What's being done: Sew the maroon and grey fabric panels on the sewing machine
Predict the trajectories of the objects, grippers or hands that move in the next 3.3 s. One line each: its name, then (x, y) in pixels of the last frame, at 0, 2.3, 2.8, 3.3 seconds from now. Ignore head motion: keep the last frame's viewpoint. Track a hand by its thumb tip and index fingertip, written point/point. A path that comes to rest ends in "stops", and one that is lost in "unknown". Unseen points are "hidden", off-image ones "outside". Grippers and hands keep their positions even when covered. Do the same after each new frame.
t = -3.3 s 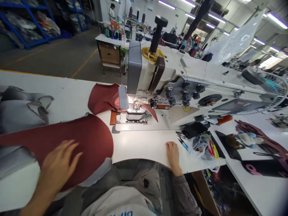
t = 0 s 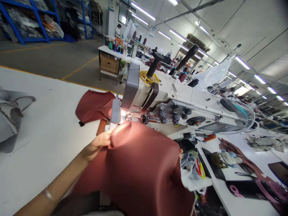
maroon and grey fabric panel: (140, 165) (126, 145) (127, 140) (129, 130)
left hand: (113, 140)/(121, 134) (123, 133)/(126, 126) (124, 132)/(126, 126) (129, 130)/(128, 126)

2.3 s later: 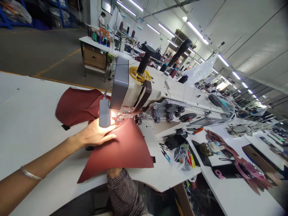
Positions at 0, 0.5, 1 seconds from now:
maroon and grey fabric panel: (119, 147) (120, 141) (121, 131)
left hand: (115, 135)/(118, 126) (115, 133)/(118, 126) (121, 130)/(120, 126)

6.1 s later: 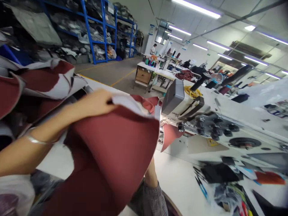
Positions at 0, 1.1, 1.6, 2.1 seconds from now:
maroon and grey fabric panel: (112, 156) (123, 169) (166, 155) (168, 152)
left hand: (115, 103)/(118, 102) (118, 141)/(118, 139) (159, 130)/(155, 129) (159, 129)/(152, 128)
right hand: (148, 148)/(144, 137) (121, 141)/(120, 140) (164, 130)/(164, 131) (164, 127)/(164, 128)

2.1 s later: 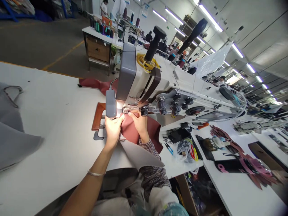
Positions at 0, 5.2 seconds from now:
maroon and grey fabric panel: (137, 138) (136, 122)
right hand: (130, 113)/(130, 114) (131, 121)/(123, 121)

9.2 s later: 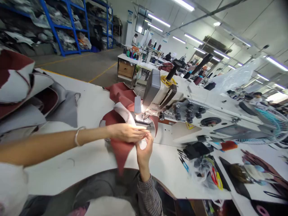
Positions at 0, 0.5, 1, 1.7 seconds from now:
maroon and grey fabric panel: (120, 132) (118, 162) (118, 167) (146, 145)
left hand: (138, 124)/(138, 120) (115, 148)/(119, 140) (113, 136)/(117, 135) (143, 121)/(136, 121)
right hand: (138, 140)/(145, 134) (141, 181)/(139, 178) (121, 133)/(118, 129) (150, 119)/(149, 119)

